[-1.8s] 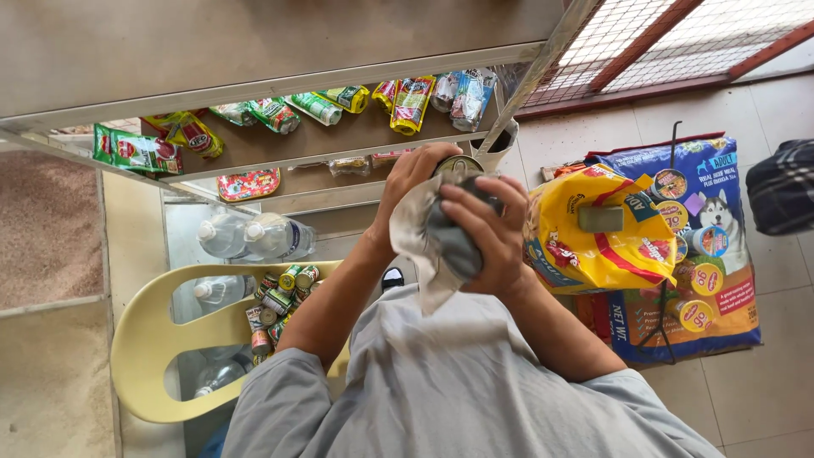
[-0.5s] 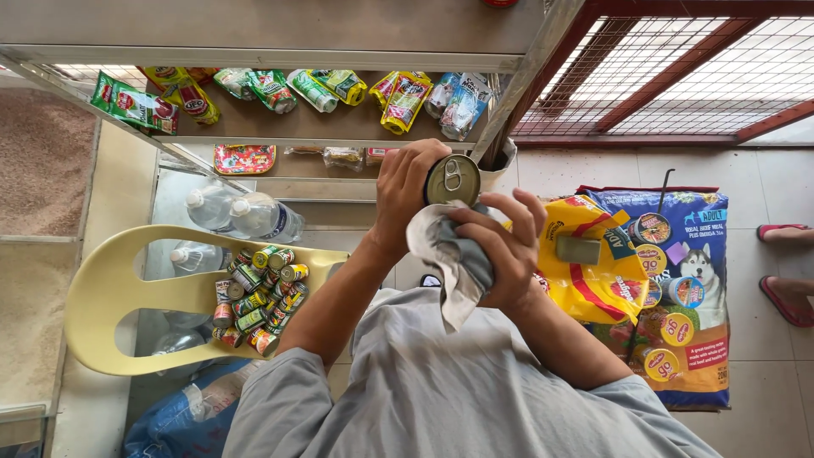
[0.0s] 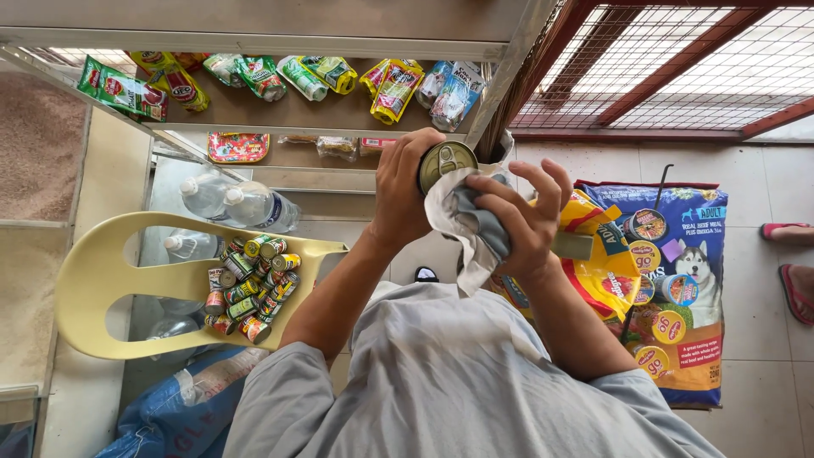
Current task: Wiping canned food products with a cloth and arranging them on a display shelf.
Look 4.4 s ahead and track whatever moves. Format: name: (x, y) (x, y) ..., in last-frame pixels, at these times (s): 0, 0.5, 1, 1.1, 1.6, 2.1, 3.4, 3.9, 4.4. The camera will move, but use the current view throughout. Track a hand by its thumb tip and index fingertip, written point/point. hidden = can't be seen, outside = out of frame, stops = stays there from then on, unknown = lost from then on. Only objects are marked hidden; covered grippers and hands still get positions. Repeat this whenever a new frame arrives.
blue-labeled food can: (444, 169) (446, 160) (415, 159) (407, 161) (362, 128) hidden (327, 137) (376, 168) (392, 159)
gray and white cloth: (468, 226) (451, 217) (417, 212) (423, 210) (357, 192) (292, 166) (423, 209) (401, 180) (400, 209)
left hand: (466, 176)/(442, 137) (467, 181)/(444, 138) (430, 165)/(420, 134) (427, 171)/(412, 135) (378, 147)/(365, 107) (333, 157)/(327, 117) (319, 133)/(326, 118) (392, 214)/(387, 149) (412, 206)/(416, 146)
right hand: (459, 231)/(472, 205) (448, 227)/(455, 192) (403, 217)/(419, 184) (401, 229)/(412, 190) (347, 206)/(372, 174) (273, 183)/(301, 148) (419, 210)/(424, 203) (373, 197)/(403, 147) (385, 227)/(391, 192)

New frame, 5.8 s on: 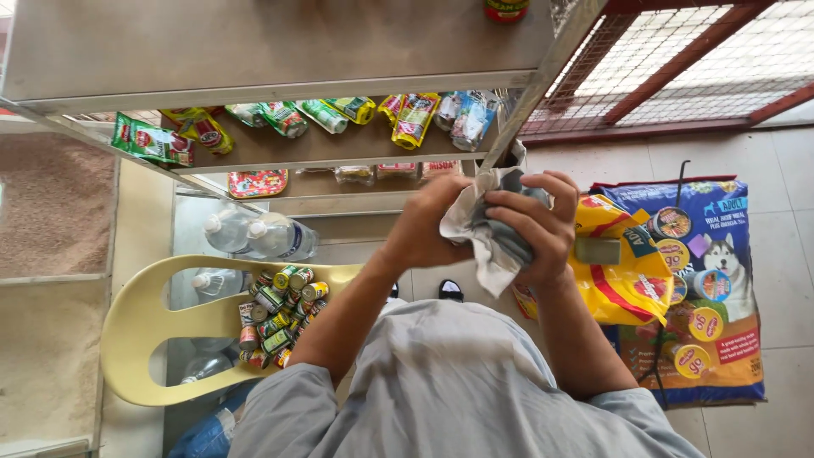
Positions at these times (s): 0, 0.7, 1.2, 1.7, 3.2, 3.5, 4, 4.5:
gray and white cloth: (492, 229) (445, 224) (439, 187) (421, 187) (452, 210) (470, 202) (461, 200) (440, 195)
left hand: (479, 245)/(480, 185) (444, 216)/(443, 166) (441, 205)/(441, 155) (432, 186)/(427, 138) (432, 199)/(439, 143) (436, 196)/(434, 138) (441, 200)/(443, 142) (437, 204)/(444, 153)
right hand: (477, 241)/(480, 217) (430, 237)/(437, 212) (433, 202)/(441, 179) (409, 204)/(412, 173) (425, 217)/(431, 177) (442, 204)/(464, 174) (444, 208)/(464, 168) (419, 202)/(433, 171)

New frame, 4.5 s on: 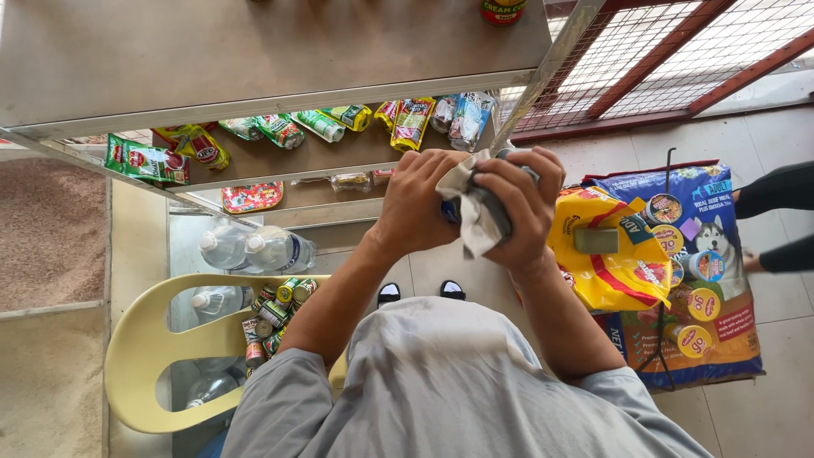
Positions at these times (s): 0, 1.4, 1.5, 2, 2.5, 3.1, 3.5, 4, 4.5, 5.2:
blue-labeled food can: (450, 207) (455, 176) (453, 180) (441, 196) (489, 202) (489, 208) (454, 211) (375, 207) (374, 210) (394, 208)
gray and white cloth: (478, 204) (472, 226) (501, 210) (474, 201) (539, 161) (530, 172) (488, 179) (394, 198) (393, 212) (423, 183)
left hand: (467, 211)/(475, 162) (466, 203)/(462, 152) (468, 210)/(457, 154) (425, 149)/(457, 164) (469, 170)/(488, 167) (478, 179)/(482, 186) (437, 185)/(459, 191) (376, 174)/(403, 181) (375, 189)/(383, 193) (383, 172)/(410, 181)
right hand: (459, 211)/(469, 180) (456, 233)/(458, 205) (488, 212)/(484, 194) (445, 244)/(465, 168) (516, 159)/(536, 129) (503, 176)/(526, 146) (462, 187)/(480, 154) (367, 234)/(394, 160) (371, 219)/(401, 176) (407, 190)/(427, 159)

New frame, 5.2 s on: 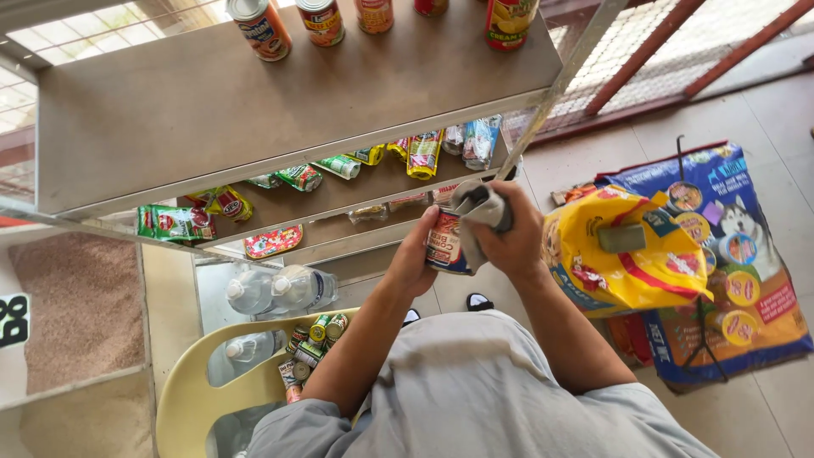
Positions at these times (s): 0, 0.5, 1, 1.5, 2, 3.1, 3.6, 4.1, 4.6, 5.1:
blue-labeled food can: (448, 240) (495, 225) (495, 201) hidden hidden hidden hidden hidden hidden (499, 218)
gray and white cloth: (480, 214) (527, 197) (535, 211) (539, 223) (514, 234) (437, 233) (451, 221) (446, 227) (486, 225) (571, 175)
left hand: (433, 206)/(459, 211) (483, 198)/(486, 199) (493, 205)/(499, 191) (499, 222)/(508, 210) (469, 220)/(492, 207) (452, 227)/(438, 202) (431, 209)/(441, 195) (426, 202)/(454, 207) (513, 253)/(484, 198) (475, 190)/(505, 194)
right hand: (463, 222)/(481, 190) (510, 219)/(524, 171) (529, 227)/(532, 171) (532, 251)/(537, 174) (511, 270)/(502, 192) (425, 278)/(430, 195) (437, 232)/(451, 188) (430, 260)/(445, 188) (486, 236)/(482, 196) (586, 166)/(582, 178)

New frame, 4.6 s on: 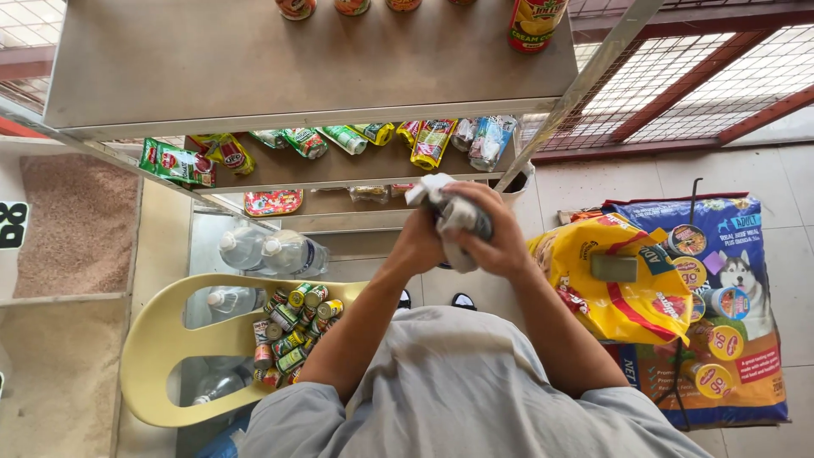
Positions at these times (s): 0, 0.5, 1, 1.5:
blue-labeled food can: hidden (475, 215) (499, 175) (478, 137)
gray and white cloth: (453, 216) (550, 184) (606, 198) (587, 211)
left hand: (478, 250)/(463, 192) (454, 182)/(486, 193) (505, 181)/(480, 163) (463, 127)/(469, 135)
right hand: (451, 227)/(454, 187) (566, 178)/(560, 189) (631, 194)/(619, 196) (611, 205)/(603, 209)

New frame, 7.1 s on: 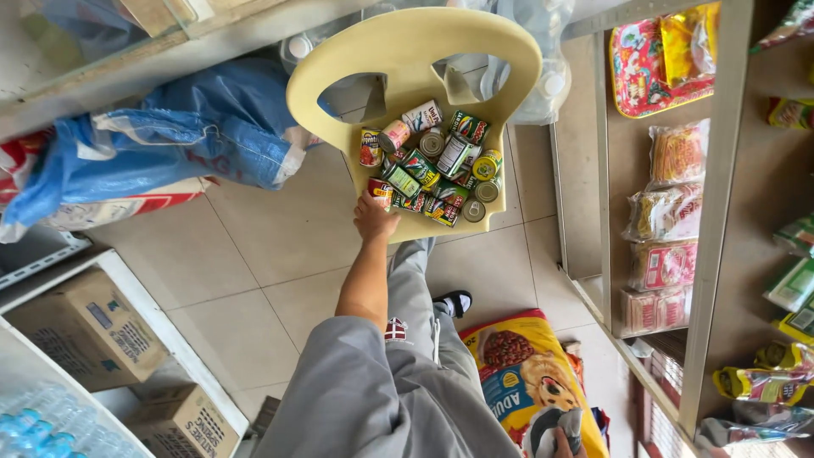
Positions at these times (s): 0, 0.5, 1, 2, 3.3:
gray and white cloth: hidden hidden (562, 436) outside outside
small red and yellow can: (379, 192) (377, 197) (363, 234) outside outside
left hand: (397, 212)/(365, 192) (390, 209)/(365, 198) (379, 247)/(359, 243) outside outside

